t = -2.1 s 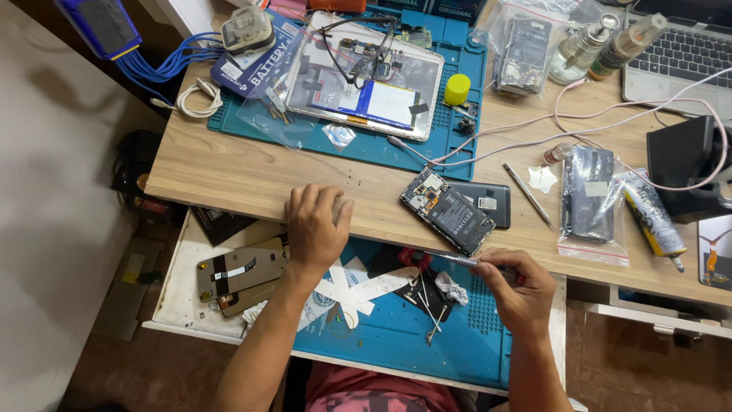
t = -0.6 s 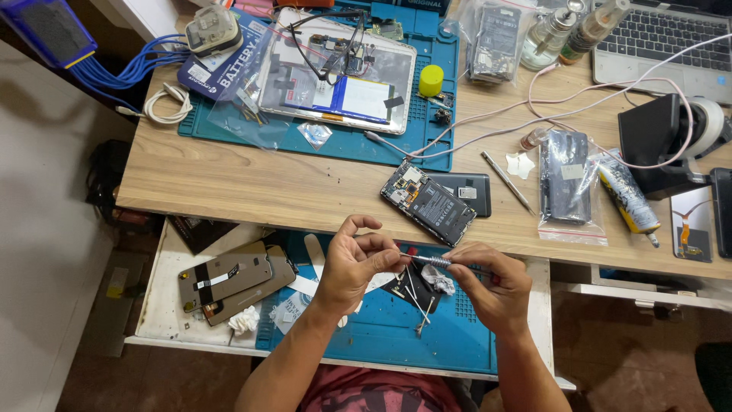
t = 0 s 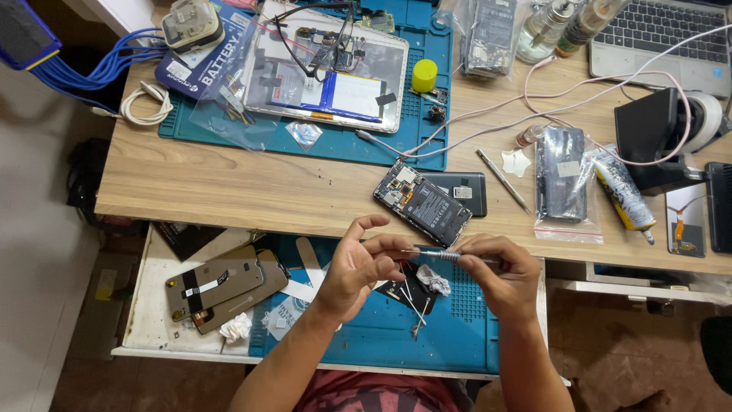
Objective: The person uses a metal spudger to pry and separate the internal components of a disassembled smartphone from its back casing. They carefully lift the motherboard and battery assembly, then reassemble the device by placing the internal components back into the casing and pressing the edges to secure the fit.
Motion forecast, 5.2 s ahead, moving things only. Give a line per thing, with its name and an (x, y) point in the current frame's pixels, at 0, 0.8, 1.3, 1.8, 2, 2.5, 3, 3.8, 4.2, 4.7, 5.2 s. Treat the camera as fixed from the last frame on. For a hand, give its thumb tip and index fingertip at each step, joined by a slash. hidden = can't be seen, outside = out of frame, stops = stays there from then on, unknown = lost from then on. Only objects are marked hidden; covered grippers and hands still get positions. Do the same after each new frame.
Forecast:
opened smartphone with exposed battery: (422, 203) (413, 229) (413, 276) (414, 285) (415, 285) (417, 286) (416, 288) (418, 291) (416, 293) (413, 293) (394, 296)
slim metal screwdriver: (451, 256) (443, 225) (455, 260) (447, 260) (447, 258) (448, 260) (450, 267) (455, 265) (453, 264) (449, 262) (422, 261)
black phone back casing with stickers: (454, 192) (444, 206) (436, 213) stops
left hand: (394, 268)/(389, 228) (424, 266)/(422, 254) (421, 286)/(399, 232) (426, 295)/(399, 237) (427, 295)/(400, 236) (428, 296)/(404, 238) (426, 300)/(402, 242) (426, 305)/(408, 246) (425, 305)/(407, 246) (422, 305)/(404, 246) (403, 306)/(382, 250)
right hand: (461, 264)/(466, 257) (444, 232)/(446, 226) (458, 274)/(462, 265) (448, 281)/(457, 276) (446, 277)/(454, 272) (444, 275)/(455, 274) (439, 288)/(452, 268) (447, 283)/(475, 281) (448, 281)/(475, 280) (442, 280)/(465, 272) (417, 281)/(433, 270)

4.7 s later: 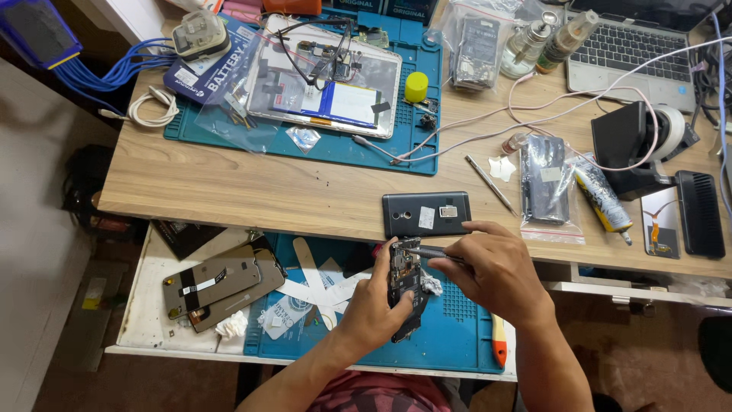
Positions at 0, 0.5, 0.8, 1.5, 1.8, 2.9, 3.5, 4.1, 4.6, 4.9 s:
opened smartphone with exposed battery: (405, 287) (387, 290) (365, 290) (308, 295) (313, 286) (360, 274) (381, 278) (405, 262) (429, 267) (426, 283)
slim metal screwdriver: (438, 254) (413, 253) (385, 232) (342, 181) (366, 236) (414, 266) (439, 272) (457, 265) (464, 255) (457, 263)
left hand: (414, 298)/(396, 243) (395, 300)/(375, 247) (374, 299)/(347, 244) (303, 297)/(263, 256) (307, 277)/(312, 269) (376, 273)/(374, 268) (394, 275)/(396, 272) (399, 270)/(356, 225) (386, 269)/(391, 251) (394, 260)/(412, 266)
right hand: (432, 271)/(453, 264) (408, 271)/(424, 261) (388, 249)/(392, 239) (340, 193)/(340, 185) (367, 254)/(362, 236) (419, 277)/(416, 267) (442, 284)/(441, 275) (465, 280)/(462, 268) (475, 269)/(472, 259) (465, 273)/(461, 266)

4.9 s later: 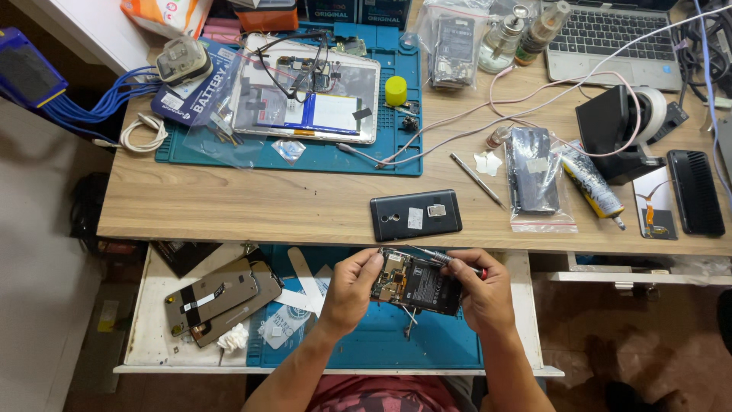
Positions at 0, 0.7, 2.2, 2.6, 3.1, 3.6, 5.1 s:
opened smartphone with exposed battery: (416, 282) (418, 276) (422, 279) (423, 280) (425, 282) (428, 284) (402, 220)
slim metal screwdriver: (447, 260) (424, 266) (423, 276) (425, 275) (429, 276) (432, 278) (440, 261)
left hand: (381, 262)/(400, 266) (388, 265)/(399, 274) (394, 273)/(402, 268) (395, 273)/(403, 269) (398, 275)/(404, 274) (400, 276)/(406, 278) (365, 234)/(376, 223)
right hand: (455, 269)/(452, 262) (432, 284)/(436, 282) (423, 291)/(446, 298) (434, 285)/(441, 287) (429, 290)/(454, 297) (428, 292)/(459, 299) (444, 274)/(447, 264)

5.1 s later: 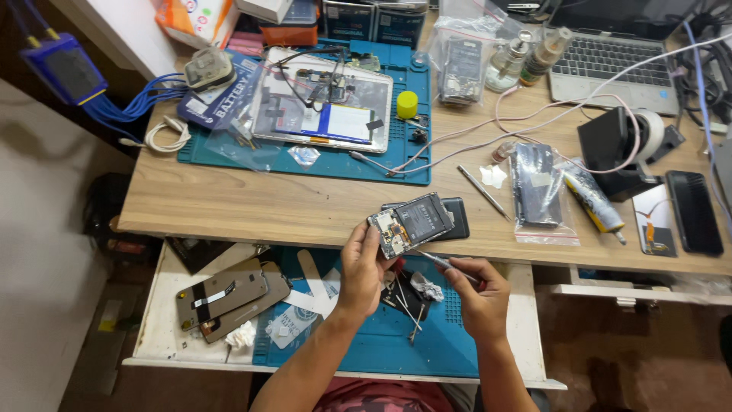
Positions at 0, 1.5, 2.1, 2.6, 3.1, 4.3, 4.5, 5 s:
opened smartphone with exposed battery: (412, 224) (423, 210) (423, 210) (423, 210) (423, 210) (413, 207) (411, 208) (400, 214)
slim metal screwdriver: (447, 265) (453, 257) (443, 265) (435, 268) (434, 268) (419, 217) (415, 217) (404, 214)
left hand: (376, 236)/(387, 226) (321, 199)/(319, 197) (377, 241)/(375, 240) (387, 251)/(390, 229) (390, 252)/(389, 220) (402, 252)/(371, 192) stops
right hand: (451, 279)/(454, 269) (463, 274)/(461, 263) (447, 278)/(449, 266) (442, 287)/(445, 273) (440, 286)/(443, 275) (414, 228)/(414, 225) (413, 228)/(413, 225) (408, 226)/(399, 215)

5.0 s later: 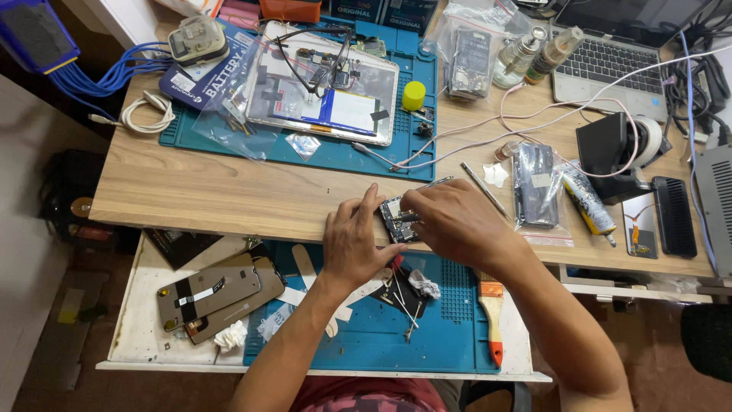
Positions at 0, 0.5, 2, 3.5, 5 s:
opened smartphone with exposed battery: (406, 214) (399, 219) (421, 213) stops
slim metal screwdriver: (414, 216) hidden (423, 212) (436, 262) (446, 210)
left hand: (406, 254)/(377, 190) (405, 254)/(376, 190) (332, 198)/(331, 199) (385, 251)/(371, 225) (409, 270)/(404, 272)
right hand: (417, 229)/(409, 217) (401, 220)/(420, 216) (423, 222)/(420, 219) (440, 276)/(444, 265) (449, 221)/(453, 214)

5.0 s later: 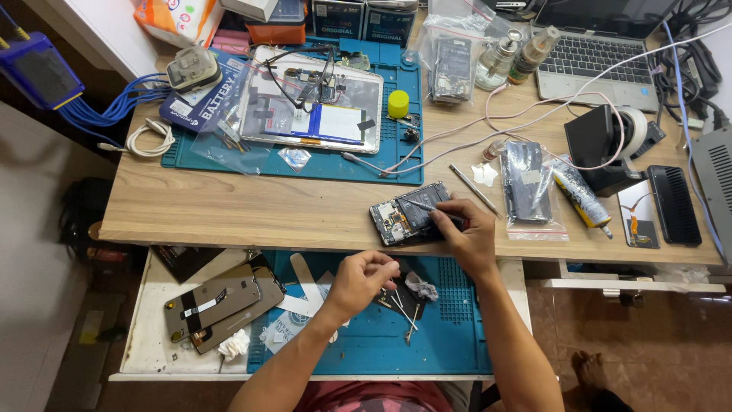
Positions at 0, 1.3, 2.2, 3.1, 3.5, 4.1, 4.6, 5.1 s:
opened smartphone with exposed battery: (412, 213) (402, 223) (403, 261) (403, 278) (407, 282) (407, 282) (412, 288) (412, 289)
slim metal screwdriver: (432, 209) (425, 210) (440, 268) (465, 260) (461, 256) (462, 254) (459, 253) (456, 253)
black phone back casing with stickers: (427, 235) (403, 246) (416, 229) stops
left hand: (400, 270)/(396, 273) (395, 260)/(404, 264) (409, 297)/(405, 258) (409, 289)/(407, 263) (415, 293)/(413, 268) (414, 294)/(411, 270) (420, 302)/(419, 267) (420, 303)/(421, 272)
right hand: (435, 220)/(439, 213) (424, 219)/(426, 211) (449, 276)/(450, 267) (468, 272)/(474, 264) (461, 266)/(464, 260) (455, 263)/(461, 258) (457, 262)/(470, 258) (457, 265)/(472, 257)

